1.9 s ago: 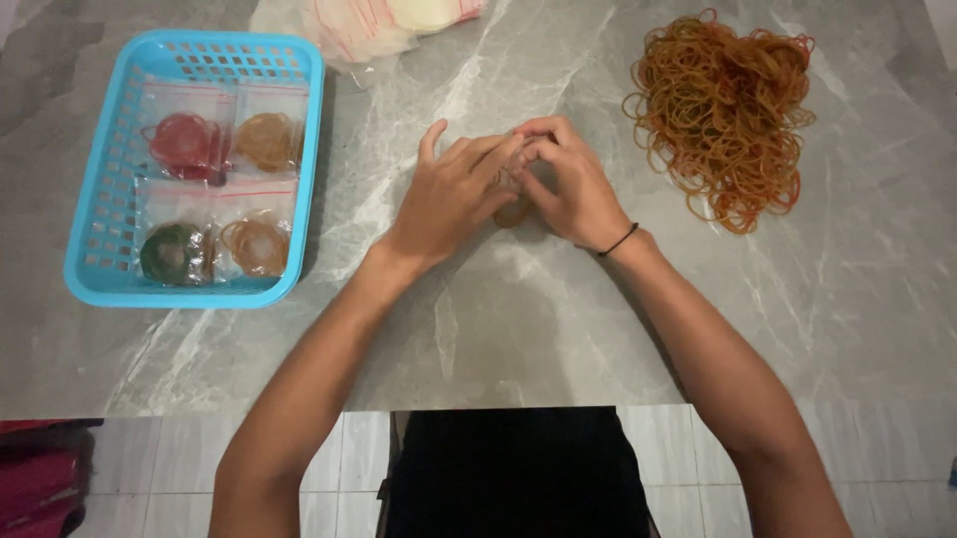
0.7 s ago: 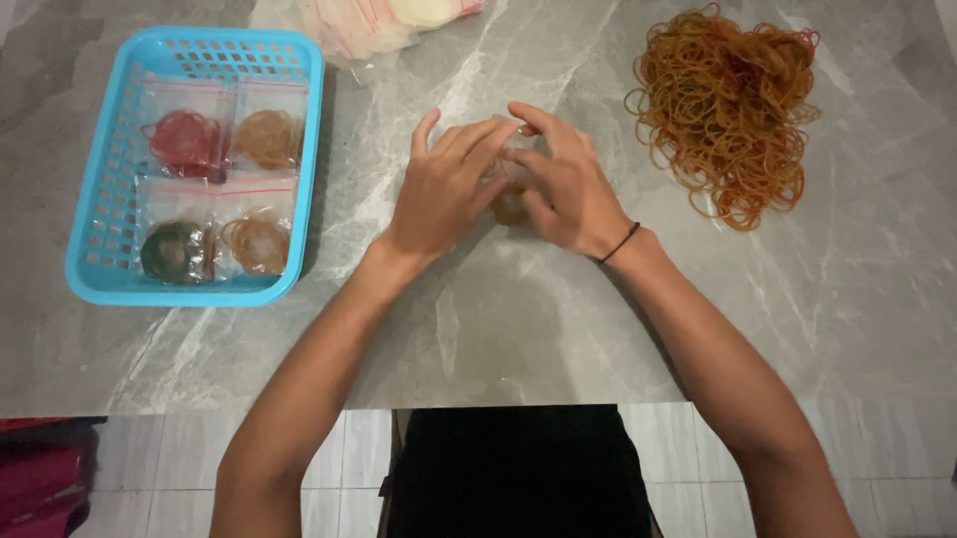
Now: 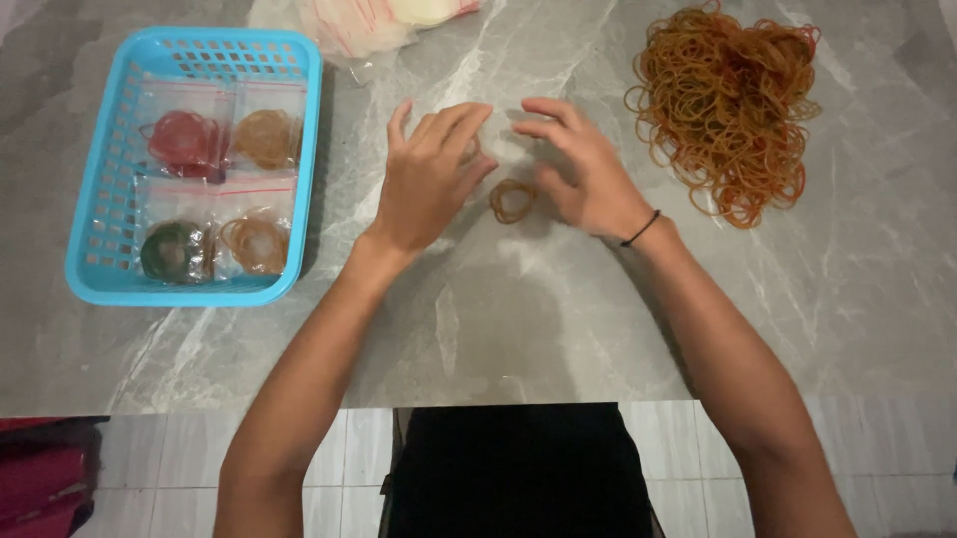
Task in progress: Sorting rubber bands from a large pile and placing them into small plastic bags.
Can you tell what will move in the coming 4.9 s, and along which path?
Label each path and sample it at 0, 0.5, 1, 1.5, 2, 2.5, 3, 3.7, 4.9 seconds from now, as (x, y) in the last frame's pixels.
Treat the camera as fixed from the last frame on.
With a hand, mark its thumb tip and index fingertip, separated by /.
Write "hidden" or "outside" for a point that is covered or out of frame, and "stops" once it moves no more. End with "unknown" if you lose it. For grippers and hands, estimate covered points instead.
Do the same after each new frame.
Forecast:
tan rubber band: (513, 200) (513, 199) (537, 163) (561, 173) (569, 174) (570, 179) (590, 180) (552, 154) (554, 161)
left hand: (491, 160)/(489, 106) (490, 172)/(491, 120) (491, 172)/(492, 120) (493, 175)/(493, 129) stops
right hand: (542, 170)/(513, 129) (529, 200)/(525, 198) (549, 164)/(542, 158) (591, 165)/(563, 161) (588, 173)/(556, 156) (565, 167)/(575, 166) (596, 171)/(590, 170) (560, 162)/(563, 159) (569, 163)/(571, 161)

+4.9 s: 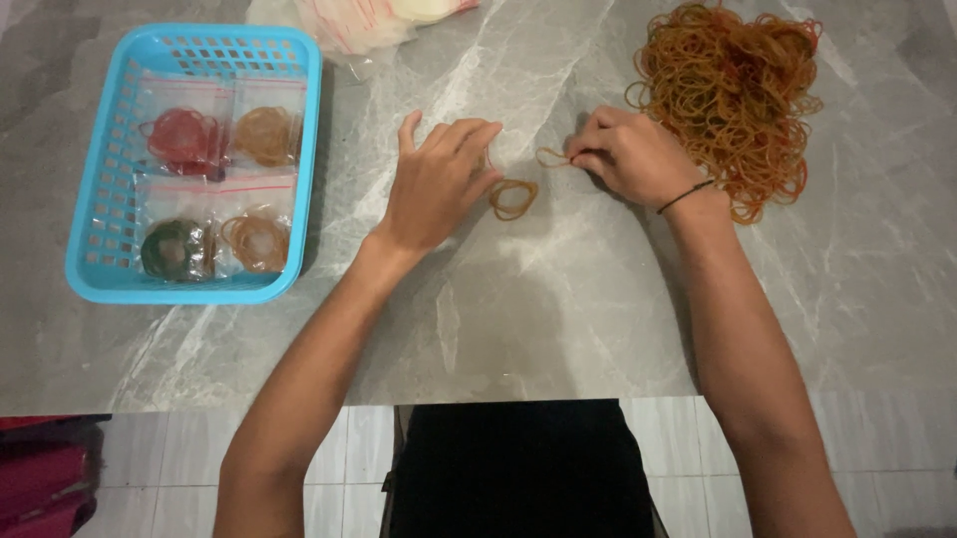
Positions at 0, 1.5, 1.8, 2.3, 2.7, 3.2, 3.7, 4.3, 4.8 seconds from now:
tan rubber band: (555, 157) (567, 154) (567, 150) (552, 153) (519, 158) (507, 162) (504, 165) hidden hidden
left hand: (496, 172)/(500, 124) (493, 175)/(500, 128) (498, 174)/(504, 126) (499, 179)/(508, 127) (512, 182)/(516, 119) (513, 179)/(520, 114) (512, 180)/(522, 118) (507, 179)/(517, 124) (510, 162)/(514, 128)
right hand: (570, 159)/(572, 157) (580, 165)/(587, 151) (586, 154)/(594, 147) (562, 151)/(573, 146) (535, 154)/(542, 147) (521, 152)/(522, 150) (515, 163)/(516, 157) (525, 167)/(511, 159) (535, 177)/(497, 146)

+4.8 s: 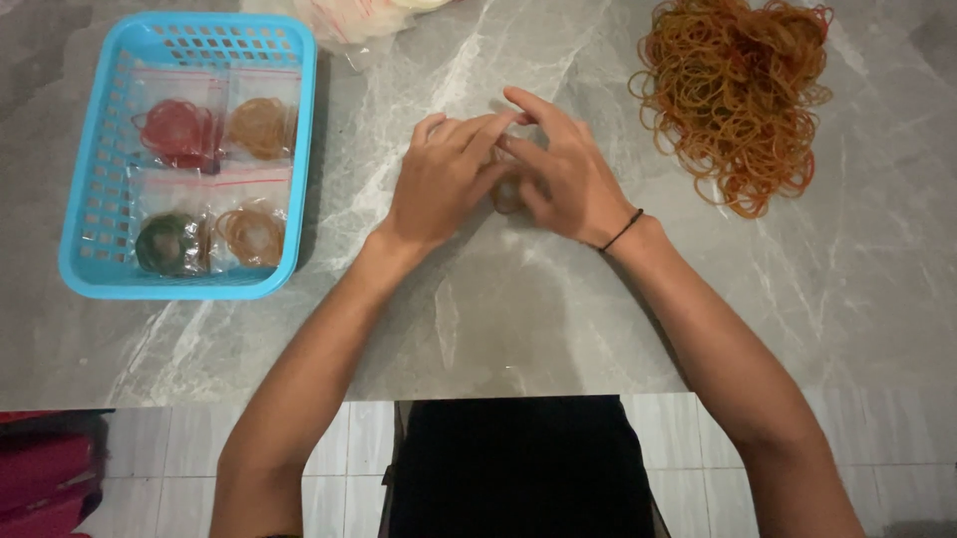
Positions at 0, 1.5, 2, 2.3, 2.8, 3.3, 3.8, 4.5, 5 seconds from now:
tan rubber band: hidden (508, 188) (511, 183) (540, 129) (550, 151) (540, 150) (528, 145) (507, 154) (499, 150)
left hand: (508, 155)/(512, 120) (488, 161)/(491, 115) (482, 176)/(490, 122) (484, 165)/(489, 120) (493, 165)/(496, 119) (499, 166)/(505, 119) (503, 165)/(506, 123) (511, 173)/(518, 132) (505, 163)/(509, 121)
right hand: (534, 170)/(495, 139) (531, 186)/(521, 175) (525, 181)/(527, 178) (557, 141)/(562, 139) (565, 171)/(569, 144) (561, 149)/(573, 148) (560, 136)/(564, 135) (519, 148)/(519, 154) (542, 136)/(517, 139)

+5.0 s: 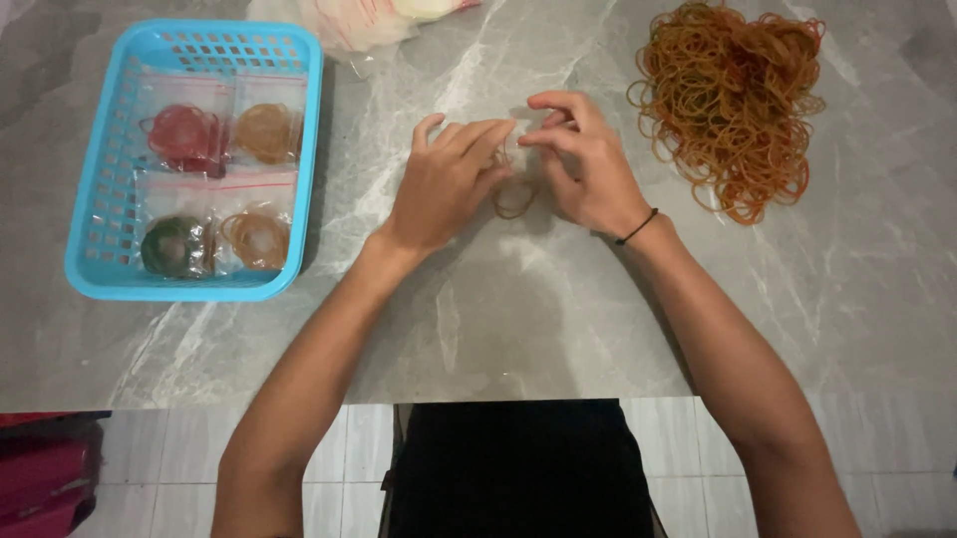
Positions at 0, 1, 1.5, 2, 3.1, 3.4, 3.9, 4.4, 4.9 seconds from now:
small clear zip bag: (499, 149) (494, 145) (488, 146) (488, 152) (495, 159) (504, 162) (516, 163) (508, 156) (504, 150)
tan rubber band: (514, 197) (514, 197) (512, 199) (544, 160) (542, 153) (525, 169) hidden hidden hidden
left hand: (506, 169)/(512, 128) (505, 163)/(503, 120) (496, 162)/(496, 121) (496, 166)/(500, 125) (504, 178)/(513, 131) (505, 183)/(517, 142) (518, 186)/(529, 150) (515, 173)/(523, 134) (518, 162)/(516, 126)
right hand: (544, 144)/(519, 146) (550, 156)/(528, 144) (520, 183)/(520, 179) (566, 137)/(567, 138) (565, 152)/(575, 154) (553, 179)/(562, 174) (534, 181)/(542, 175) (522, 153)/(508, 155) (540, 184)/(500, 143)

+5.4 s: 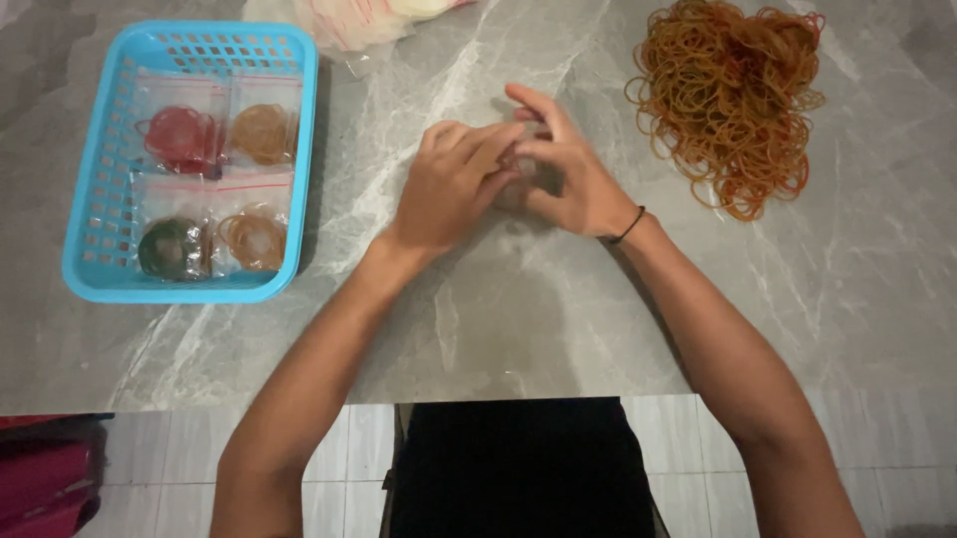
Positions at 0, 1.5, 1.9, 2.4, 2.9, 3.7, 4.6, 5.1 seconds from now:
small clear zip bag: (504, 152) (490, 149) (484, 150) (489, 153) stops
tan rubber band: hidden (508, 199) (518, 206) (506, 207) (508, 204) (508, 202) (521, 139) (503, 152)
left hand: (517, 165)/(521, 131) (489, 163)/(494, 133) (491, 162)/(495, 130) (494, 167)/(500, 133) (492, 164)/(497, 131) (496, 162)/(499, 128) (504, 169)/(505, 135) (511, 171)/(510, 139)
right hand: (515, 187)/(500, 174) (519, 186)/(534, 180) (544, 180)/(534, 179) (517, 203)/(517, 199) (522, 198)/(533, 189) (523, 192)/(526, 190) (543, 134)/(547, 136) (516, 149)/(522, 155)

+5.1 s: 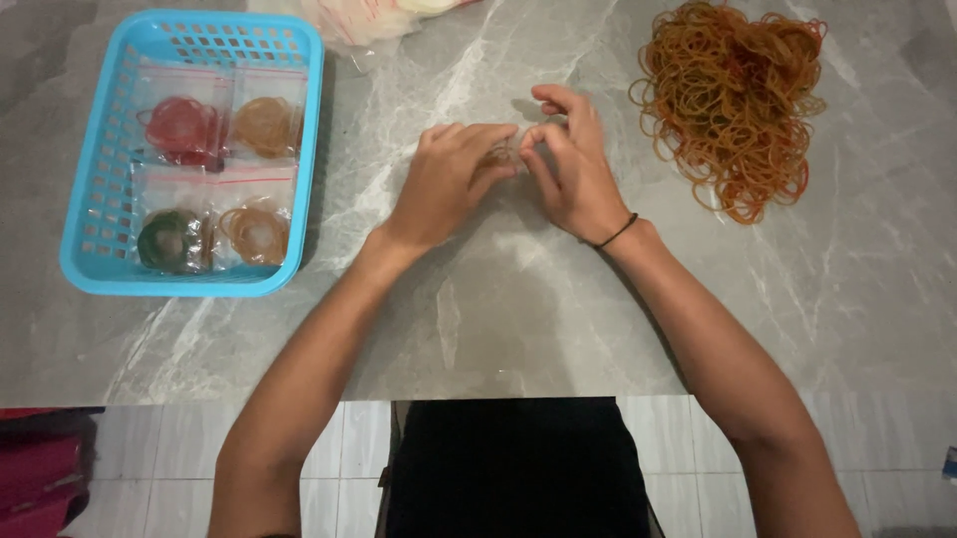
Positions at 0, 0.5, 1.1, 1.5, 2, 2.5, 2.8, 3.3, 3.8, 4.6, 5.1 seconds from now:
small clear zip bag: (501, 149) (505, 148) (502, 149) (506, 152) (508, 150) (512, 152) (513, 147) (494, 170) (492, 170) (505, 165) (503, 166)
left hand: (517, 169)/(516, 136) (514, 171)/(518, 137) (512, 168)/(514, 133) (517, 172)/(527, 134) (517, 170)/(529, 129) (511, 171)/(523, 133) (517, 164)/(522, 131) (491, 147)/(501, 126) (502, 145)/(500, 138) (504, 143)/(518, 144) (503, 141)/(519, 139)
right hand: (523, 146)/(528, 152) (544, 157)/(511, 170) (530, 150)/(514, 140) (549, 167)/(500, 168) (540, 174)/(505, 165) (534, 184)/(506, 170) (522, 171)/(507, 159) (534, 156)/(509, 158) (537, 163)/(515, 154) (528, 165)/(520, 150) (532, 175)/(523, 167)

